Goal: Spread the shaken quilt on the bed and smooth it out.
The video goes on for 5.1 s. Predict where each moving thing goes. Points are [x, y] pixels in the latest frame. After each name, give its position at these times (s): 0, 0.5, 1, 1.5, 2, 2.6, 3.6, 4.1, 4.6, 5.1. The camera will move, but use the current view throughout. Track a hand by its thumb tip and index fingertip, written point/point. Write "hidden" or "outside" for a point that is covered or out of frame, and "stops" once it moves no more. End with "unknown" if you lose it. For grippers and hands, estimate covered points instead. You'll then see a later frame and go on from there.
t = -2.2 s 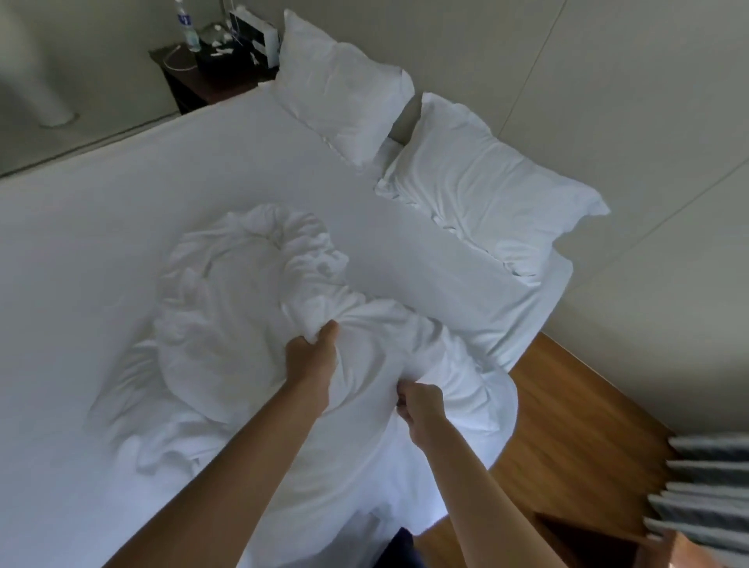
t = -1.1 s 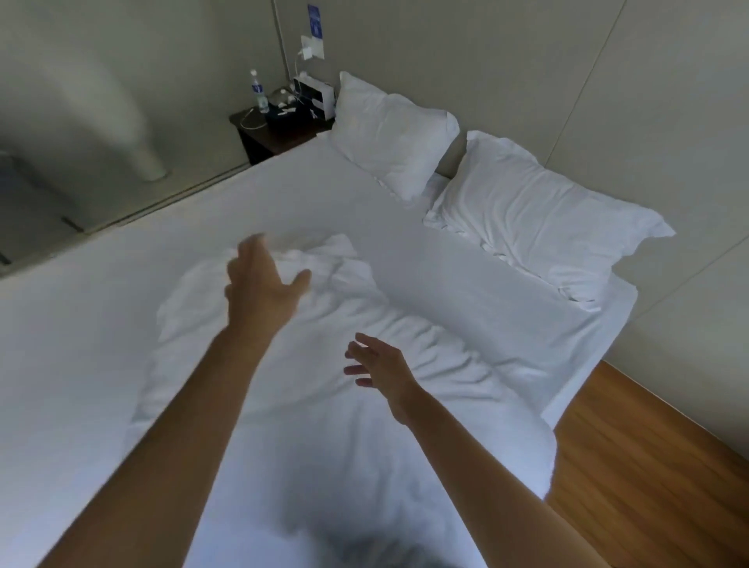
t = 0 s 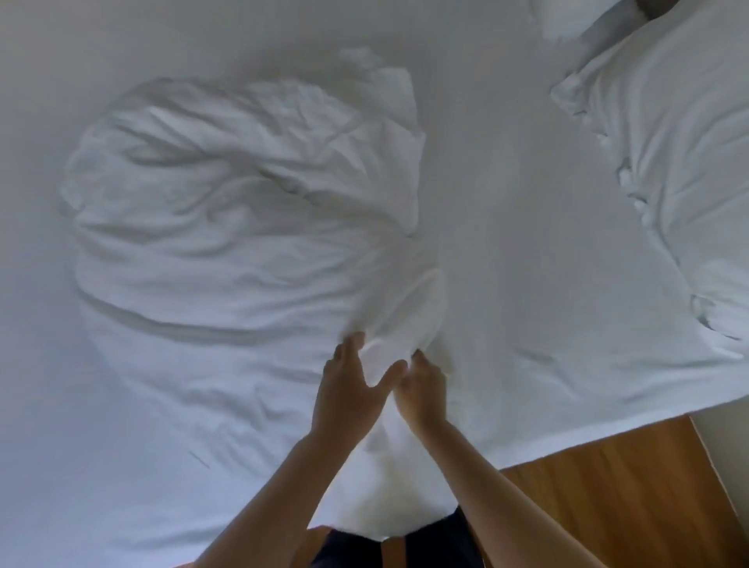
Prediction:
white quilt: [263, 258] [247, 277] [107, 275] [130, 263] [141, 263] [105, 249] [223, 256] [281, 261] [295, 214] [285, 299]
left hand: [404, 361]/[363, 328] [205, 403]/[185, 408] outside outside outside outside [331, 321]/[223, 140] [398, 388]/[425, 311] [462, 268]/[500, 209] [443, 398]/[442, 369]
right hand: [400, 364]/[402, 364] [366, 328]/[379, 358] [6, 221]/outside [21, 280]/[54, 294] [85, 330]/[82, 327] [70, 279]/[130, 334] [239, 157]/[357, 146] [541, 323]/[506, 366] outside [559, 346]/[565, 333]

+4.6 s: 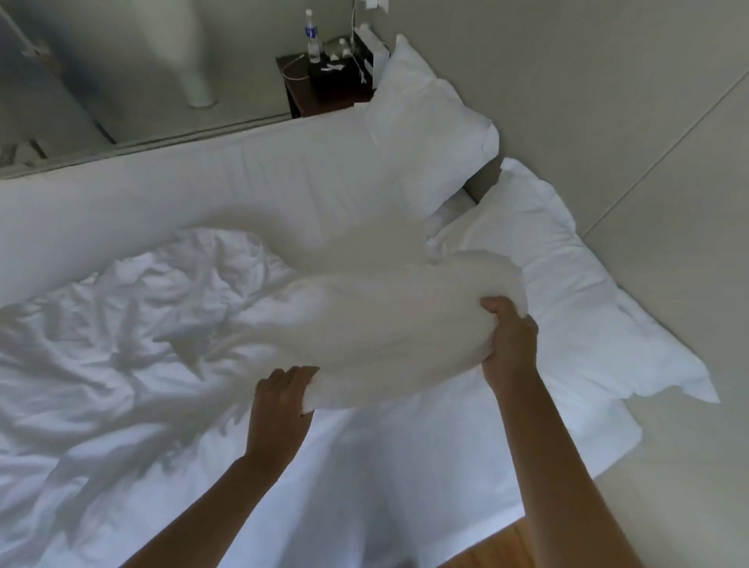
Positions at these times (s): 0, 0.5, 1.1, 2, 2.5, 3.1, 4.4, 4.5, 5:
white quilt: [211, 363] [203, 434] [203, 434] [203, 434] [104, 482] [22, 505] [84, 452] [108, 450] [88, 461]
left hand: [298, 416]/[316, 376] [295, 519]/[298, 493] outside outside outside outside outside outside outside
right hand: [480, 304]/[482, 293] [389, 462]/[400, 450] outside outside outside outside outside outside outside

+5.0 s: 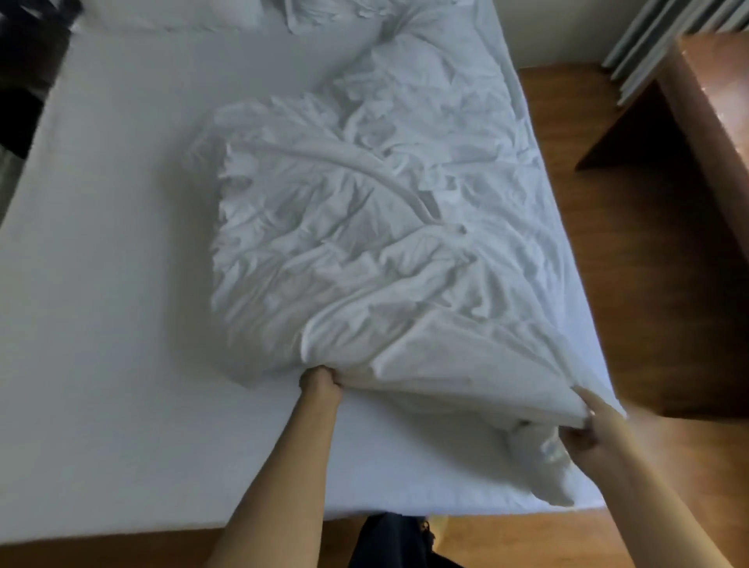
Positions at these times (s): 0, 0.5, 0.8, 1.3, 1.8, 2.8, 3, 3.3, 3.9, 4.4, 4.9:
white quilt: [398, 240] [400, 252] [396, 246] [367, 246] [363, 245] [326, 248] [301, 247] [289, 253] [290, 264] [308, 278] [315, 291]
left hand: [326, 351]/[334, 348] [284, 445]/[295, 480] [232, 453]/[205, 433] [213, 366]/[240, 356] [121, 363]/[177, 388] outside outside [108, 470]/[152, 487] outside outside/[47, 438] outside/[58, 473]
right hand: [563, 384]/[569, 391] [328, 442]/[330, 450] [373, 441]/[395, 436] [335, 445]/[359, 445] [180, 495]/[175, 490] outside/[128, 531] outside outside outside outside outside

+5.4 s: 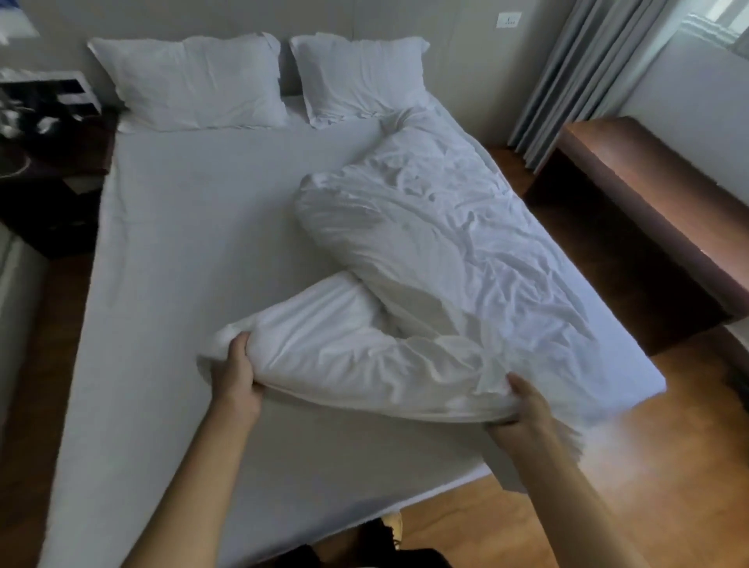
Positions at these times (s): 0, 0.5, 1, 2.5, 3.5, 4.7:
white quilt: [433, 281] [385, 338] [310, 353] [152, 320] [232, 235] [291, 193]
left hand: [252, 332]/[260, 330] [186, 498]/[192, 502] [91, 506]/[92, 510] outside [103, 243]/[104, 248] [259, 210]/[258, 232]
right hand: [500, 359]/[495, 369] [209, 461]/[214, 506] [143, 503]/[165, 500] outside [116, 267]/[120, 277] [249, 221]/[249, 218]

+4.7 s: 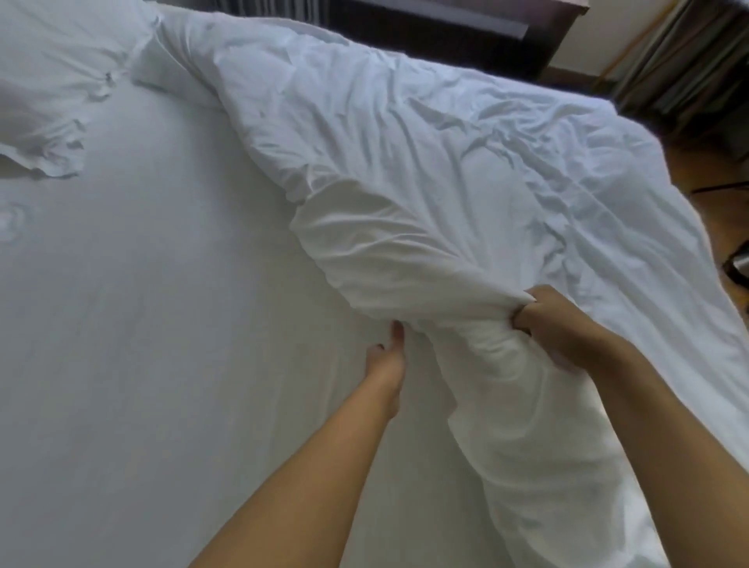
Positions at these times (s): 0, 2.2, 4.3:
white quilt: [497, 223] [622, 279] [1, 403]
left hand: [401, 318]/[388, 350] [425, 453]/[411, 460] outside
right hand: [520, 329]/[527, 323] outside/[743, 546] outside

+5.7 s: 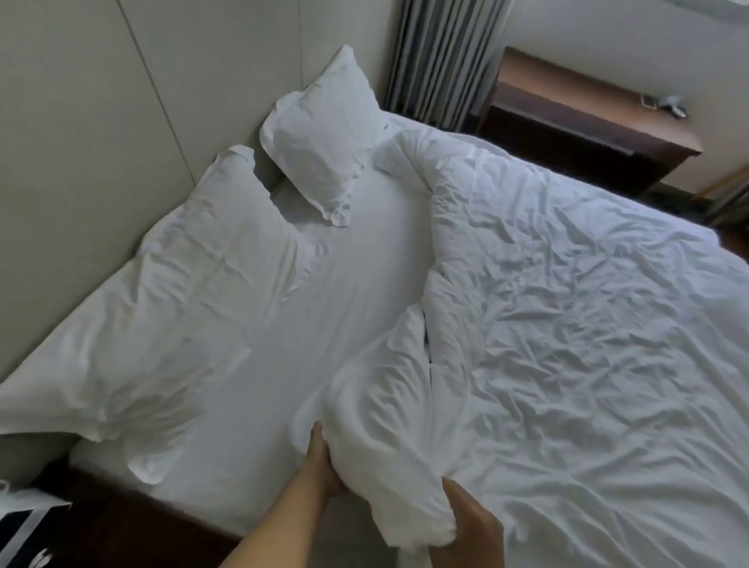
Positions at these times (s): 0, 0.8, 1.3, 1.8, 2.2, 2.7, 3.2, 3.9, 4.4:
white quilt: hidden [415, 323] [427, 336] [439, 352] [495, 380] [500, 406] [443, 363] [443, 363] [739, 540]

